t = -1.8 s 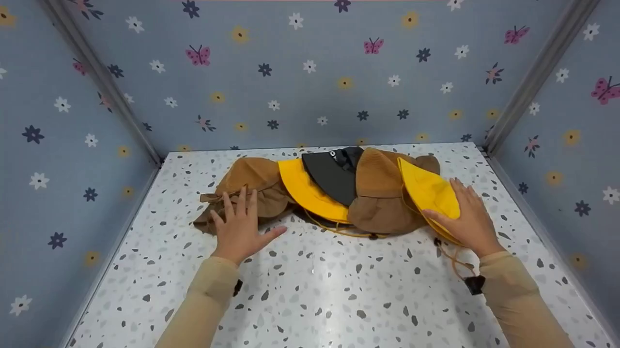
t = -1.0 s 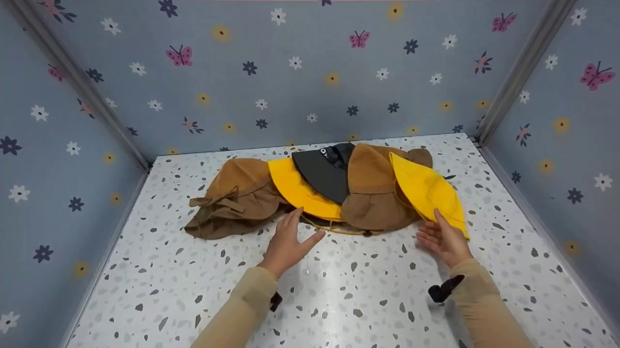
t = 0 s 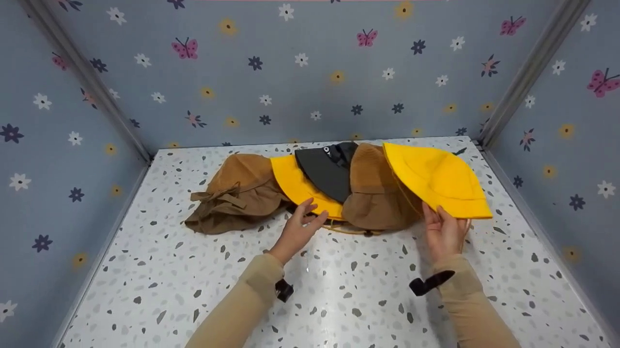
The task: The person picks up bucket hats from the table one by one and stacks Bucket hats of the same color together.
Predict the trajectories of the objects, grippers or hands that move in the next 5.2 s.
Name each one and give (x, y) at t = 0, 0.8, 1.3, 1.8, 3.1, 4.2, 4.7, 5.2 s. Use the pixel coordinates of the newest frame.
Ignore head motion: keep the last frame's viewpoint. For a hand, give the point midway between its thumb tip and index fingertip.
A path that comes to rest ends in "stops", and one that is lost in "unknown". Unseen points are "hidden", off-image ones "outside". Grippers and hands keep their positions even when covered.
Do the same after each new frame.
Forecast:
yellow bucket hat: (439, 180) (379, 183) (354, 195) (345, 198) (318, 215) (287, 254) (274, 269) (271, 272)
left hand: (313, 201) (307, 191) (295, 182) (288, 186) (267, 202) (234, 236) (226, 248) (224, 253)
right hand: (441, 197) (393, 202) (374, 210) (367, 209) (363, 207) (328, 237) (318, 254) (316, 260)

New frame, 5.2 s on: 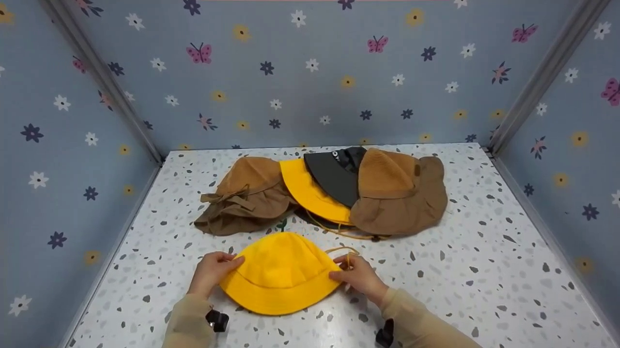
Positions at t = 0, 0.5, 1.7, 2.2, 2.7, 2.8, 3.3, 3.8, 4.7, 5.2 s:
brown bucket hat with patch: (398, 193) (398, 193) (398, 193) (398, 193) (398, 193) (398, 193) (398, 193) (409, 187) (391, 195) (377, 199)
left hand: (232, 255) (231, 260) (250, 240) (295, 228) (339, 219) (342, 216) (348, 214) (350, 211) (336, 202) (323, 197)
right hand: (324, 263) (323, 265) (336, 266) (344, 257) (345, 257) (345, 257) (351, 243) (377, 216) (390, 213) (377, 224)

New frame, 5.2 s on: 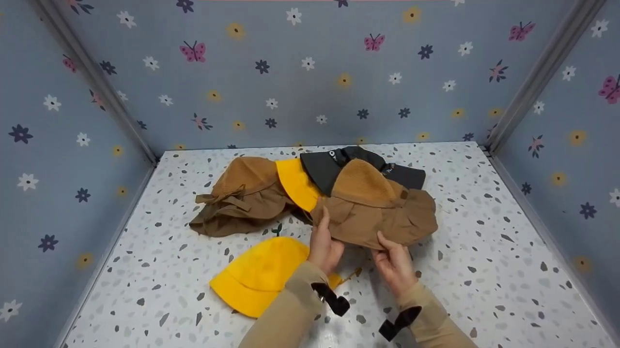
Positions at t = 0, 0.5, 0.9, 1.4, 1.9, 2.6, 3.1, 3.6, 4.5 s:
brown bucket hat with patch: (372, 205) (369, 209) (361, 212) (361, 219) (369, 222) (407, 243) (421, 260) (415, 266) (412, 268)
left hand: (320, 197) (312, 198) (304, 196) (301, 198) (302, 200) (331, 217) (344, 232) (340, 239) (333, 241)
right hand: (375, 224) (377, 229) (395, 219) (410, 214) (425, 215) (467, 231) (489, 245) (476, 251) (470, 254)

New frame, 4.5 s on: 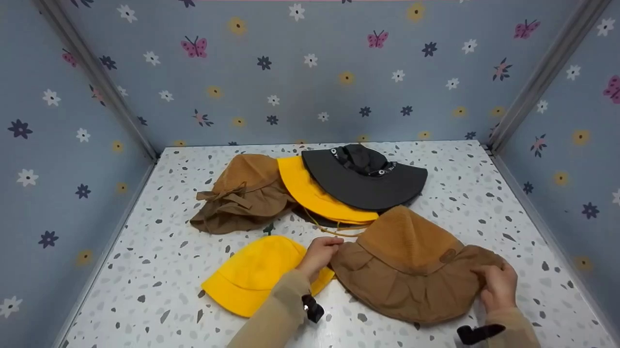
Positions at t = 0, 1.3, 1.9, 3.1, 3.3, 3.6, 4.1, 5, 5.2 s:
brown bucket hat with bow: (241, 193) (241, 193) (243, 192) (242, 197) (240, 196) (237, 195) (225, 193) (199, 190) (195, 194)
left hand: (334, 239) (246, 203) (218, 212) (240, 208) (241, 205) (234, 206) (229, 200) (209, 195) (205, 197)
right hand: (471, 253) (436, 237) (399, 230) (372, 231) (370, 232) (368, 233) (365, 234) (353, 231) (350, 228)

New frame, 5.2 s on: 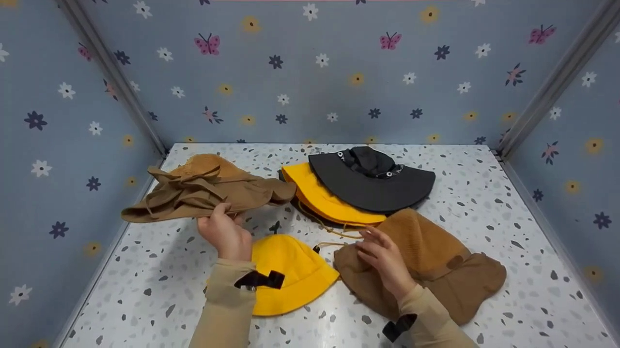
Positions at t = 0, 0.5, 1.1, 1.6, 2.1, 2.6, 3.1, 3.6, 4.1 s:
brown bucket hat with bow: (204, 189) (200, 190) (199, 189) (269, 186) (305, 193) (315, 197) (326, 198) (341, 205) (353, 210)
left hand: (214, 193) (210, 196) (215, 195) (256, 197) (280, 205) (284, 207) (273, 192) (277, 193) (288, 204)
right hand: (357, 229) (349, 217) (348, 219) (351, 210) (361, 199) (366, 203) (373, 209) (390, 218) (401, 219)

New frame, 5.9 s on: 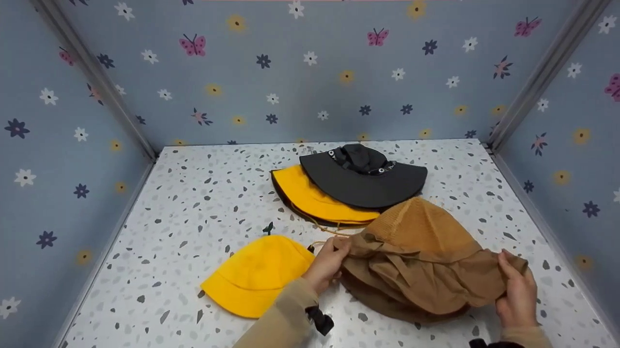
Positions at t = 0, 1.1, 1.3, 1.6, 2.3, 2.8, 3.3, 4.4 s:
left hand: (343, 236) (345, 244) (346, 246) (345, 247) (344, 249) (343, 242) (297, 207) (299, 190)
right hand: (493, 246) (481, 256) (479, 257) (478, 259) (475, 258) (479, 243) (462, 223) (389, 227)

